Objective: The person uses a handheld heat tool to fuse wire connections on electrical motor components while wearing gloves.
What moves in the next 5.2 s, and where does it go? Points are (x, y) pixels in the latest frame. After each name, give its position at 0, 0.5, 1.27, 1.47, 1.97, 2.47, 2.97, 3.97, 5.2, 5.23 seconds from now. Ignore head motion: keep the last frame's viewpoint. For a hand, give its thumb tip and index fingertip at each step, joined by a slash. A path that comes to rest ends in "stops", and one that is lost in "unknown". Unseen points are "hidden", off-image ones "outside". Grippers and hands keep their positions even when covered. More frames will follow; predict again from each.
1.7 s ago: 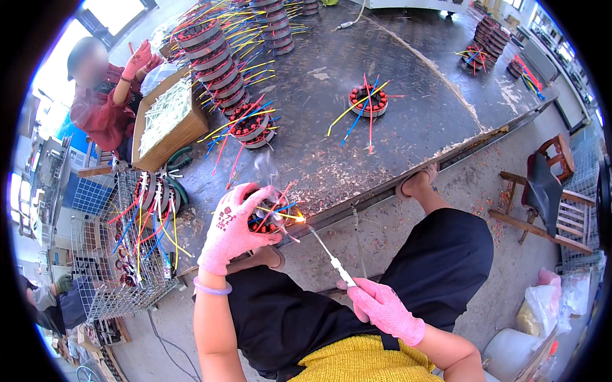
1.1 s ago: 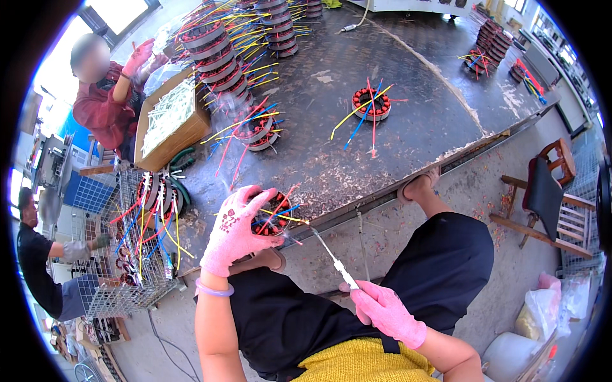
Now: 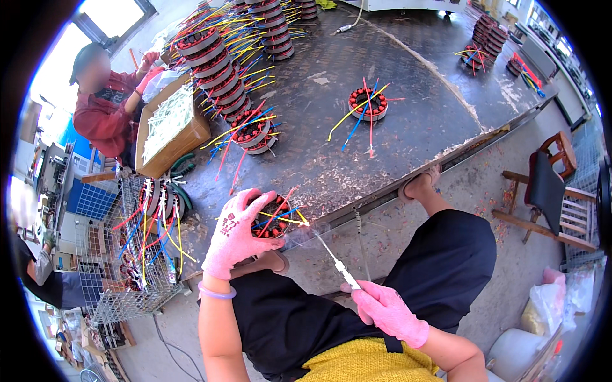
slim gas torch with white handle: (341, 267) (339, 268) (339, 267) (339, 267) (338, 267) (338, 266) (341, 266) (338, 267) (370, 250) (375, 247)
right hand: (355, 292)/(341, 290) (354, 292)/(341, 290) (352, 292)/(340, 290) (352, 292)/(340, 290) (352, 292)/(339, 290) (352, 292)/(339, 289) (354, 291)/(340, 289) (351, 292)/(340, 290) (383, 278)/(367, 274) (388, 275)/(371, 272)

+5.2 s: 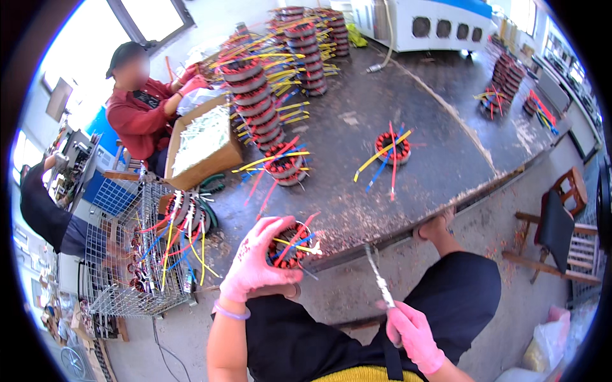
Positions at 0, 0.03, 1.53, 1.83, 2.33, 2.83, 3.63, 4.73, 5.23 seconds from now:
red-wound motor stator with colored wires: (288, 246) (287, 246) (293, 262) (294, 262) (294, 261) (291, 261) (292, 262) (295, 247) (293, 248)
slim gas torch with white handle: (382, 285) (387, 282) (392, 284) (392, 282) (394, 283) (405, 281) (404, 286) (368, 298) (359, 296)
left hand: (300, 277)/(292, 221) (301, 281)/(293, 221) (303, 297)/(295, 230) (302, 295)/(295, 231) (304, 293)/(294, 230) (302, 292)/(292, 230) (301, 293)/(292, 230) (304, 272)/(298, 219) (300, 273)/(300, 222)
right hand: (392, 311)/(378, 307) (396, 308)/(382, 305) (400, 304)/(389, 300) (399, 303)/(389, 300) (404, 302)/(392, 311) (415, 303)/(401, 314) (415, 305)/(399, 316) (380, 318)/(367, 322) (370, 319)/(357, 317)

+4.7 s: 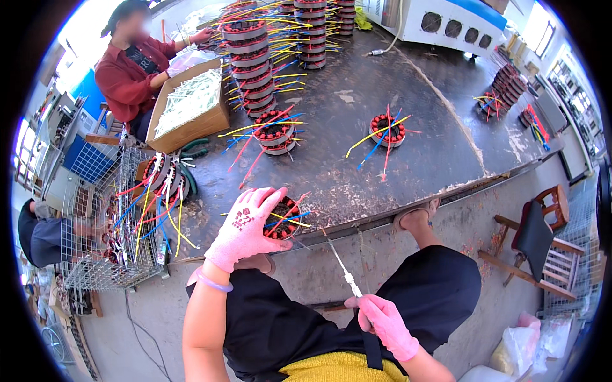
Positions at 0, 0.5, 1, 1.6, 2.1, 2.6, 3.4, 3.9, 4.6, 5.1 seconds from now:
slim gas torch with white handle: (350, 279) (340, 276) (337, 278) (336, 277) (335, 277) (335, 277) (335, 277) (336, 277) (337, 278) (377, 265)
right hand: (362, 301)/(347, 304) (351, 301)/(337, 298) (350, 302)/(335, 300) (348, 302)/(334, 301) (349, 303)/(333, 302) (347, 303)/(332, 303) (348, 302)/(332, 302) (348, 302)/(333, 302) (349, 302)/(334, 301) (385, 291)/(369, 287)

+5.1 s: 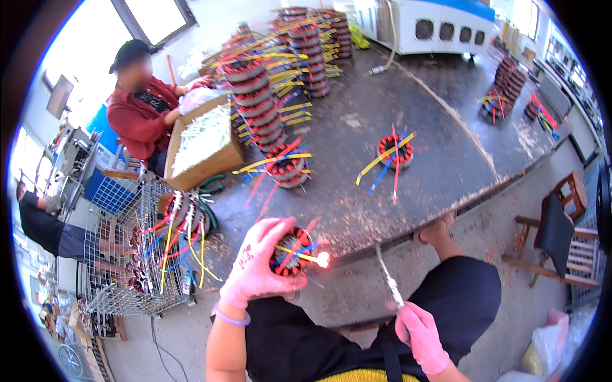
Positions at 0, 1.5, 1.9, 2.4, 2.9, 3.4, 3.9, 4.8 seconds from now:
slim gas torch with white handle: (393, 286) (356, 296) stops
left hand: (302, 284)/(291, 224) (294, 273)/(293, 222) stops
right hand: (402, 311)/(386, 308) (368, 319)/(356, 317) stops

